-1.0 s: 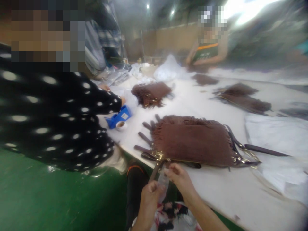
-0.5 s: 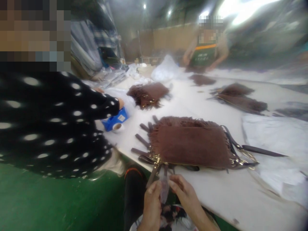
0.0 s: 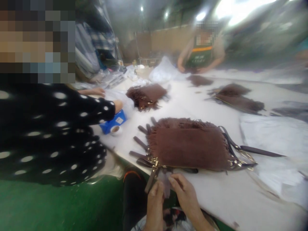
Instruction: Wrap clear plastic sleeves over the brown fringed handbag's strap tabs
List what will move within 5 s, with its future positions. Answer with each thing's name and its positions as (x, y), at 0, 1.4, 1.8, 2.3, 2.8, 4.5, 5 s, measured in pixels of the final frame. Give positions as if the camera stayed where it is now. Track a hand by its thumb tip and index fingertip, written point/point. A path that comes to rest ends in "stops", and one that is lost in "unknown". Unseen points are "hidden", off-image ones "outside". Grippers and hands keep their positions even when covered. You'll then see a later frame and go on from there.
clear plastic sleeve: (166, 186) (166, 174) (166, 172) (167, 182) (165, 181) hidden hidden
left hand: (162, 182)/(167, 179) (164, 167)/(165, 172) (166, 170)/(168, 174) (166, 168)/(165, 172) (165, 169)/(164, 173) unknown
right hand: (172, 178)/(171, 182) (169, 176)/(165, 174) (171, 177)/(164, 172) (172, 171)/(169, 175) (169, 171)/(168, 173) outside outside

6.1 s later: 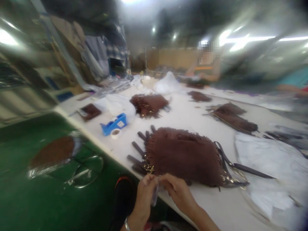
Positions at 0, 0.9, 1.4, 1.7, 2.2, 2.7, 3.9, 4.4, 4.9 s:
clear plastic sleeve: (156, 192) (153, 192) (152, 193) (152, 193) (155, 195) (157, 196) (161, 191) (162, 200) (161, 201)
left hand: (159, 177)/(158, 181) (156, 178)/(156, 182) (156, 179)/(156, 182) (156, 178)/(155, 181) (157, 183)/(157, 184) (156, 180)/(158, 185) (159, 186)/(159, 187) (159, 187)/(158, 191) (158, 188)/(158, 191)
right hand: (165, 183)/(159, 184) (166, 182)/(161, 187) (164, 180)/(159, 186) (167, 184)/(159, 185) (168, 186)/(156, 179) (161, 181)/(162, 185) (161, 192)/(160, 188) (160, 192)/(161, 191) (160, 193)/(165, 194)

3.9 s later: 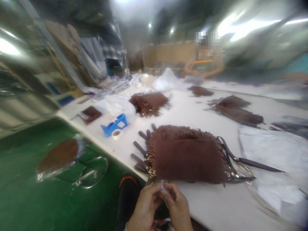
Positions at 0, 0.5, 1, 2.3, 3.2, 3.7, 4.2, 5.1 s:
brown fringed handbag: (187, 158) (187, 158) (187, 158) (187, 158) (187, 158) (187, 158) (186, 158) (179, 149)
clear plastic sleeve: (163, 189) (165, 198) (164, 200) (166, 200) (167, 202) (162, 200) (165, 196) (169, 178)
left hand: (161, 185)/(161, 185) (161, 186)/(160, 189) (160, 187)/(161, 189) (165, 188)/(168, 187) (160, 186)/(166, 185) (162, 182)/(162, 183) (158, 184)/(164, 184) (169, 172)/(164, 180)
right hand: (163, 190)/(162, 187) (162, 191)/(163, 190) (162, 192)/(167, 192) (162, 190)/(166, 191) (165, 194)/(165, 186) (172, 195)/(172, 194) (190, 178)/(190, 174) (195, 155)/(197, 159)

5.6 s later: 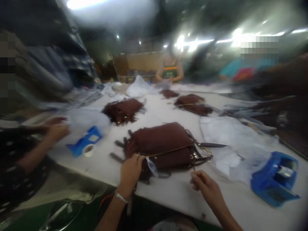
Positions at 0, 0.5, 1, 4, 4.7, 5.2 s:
clear plastic sleeve: hidden hidden hidden (251, 166) (225, 168) (186, 194)
left hand: (142, 156)/(139, 160) (150, 176)/(152, 181) (155, 172)/(153, 182) unknown
right hand: (190, 173)/(191, 177) (174, 180)/(170, 175) (165, 180)/(161, 177) (239, 175)/(237, 172) (235, 183)/(228, 174) (197, 189)/(197, 194)

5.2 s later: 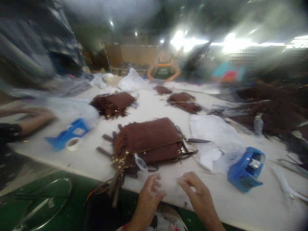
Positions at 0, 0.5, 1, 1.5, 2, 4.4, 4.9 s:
clear plastic sleeve: (172, 186) (152, 207) (136, 216) (117, 221) (105, 220) (99, 207) (98, 207)
left hand: (164, 190)/(160, 178) (154, 186)/(152, 195) (139, 197)/(141, 203) (123, 209)/(117, 215) (106, 207)/(104, 220) (100, 199)/(99, 206) (73, 146)/(70, 139)
right hand: (182, 181)/(182, 185) (162, 182)/(161, 185) (142, 193)/(144, 200) (126, 209)/(127, 207) (111, 219)/(112, 217) (102, 206)/(106, 210) unknown

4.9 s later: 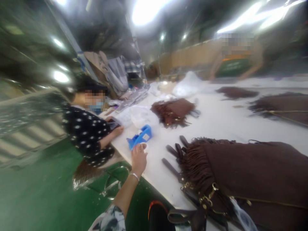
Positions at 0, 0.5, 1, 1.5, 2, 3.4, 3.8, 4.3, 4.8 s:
left hand: (145, 153)/(143, 145) (151, 158)/(147, 153) outside outside outside outside outside outside outside

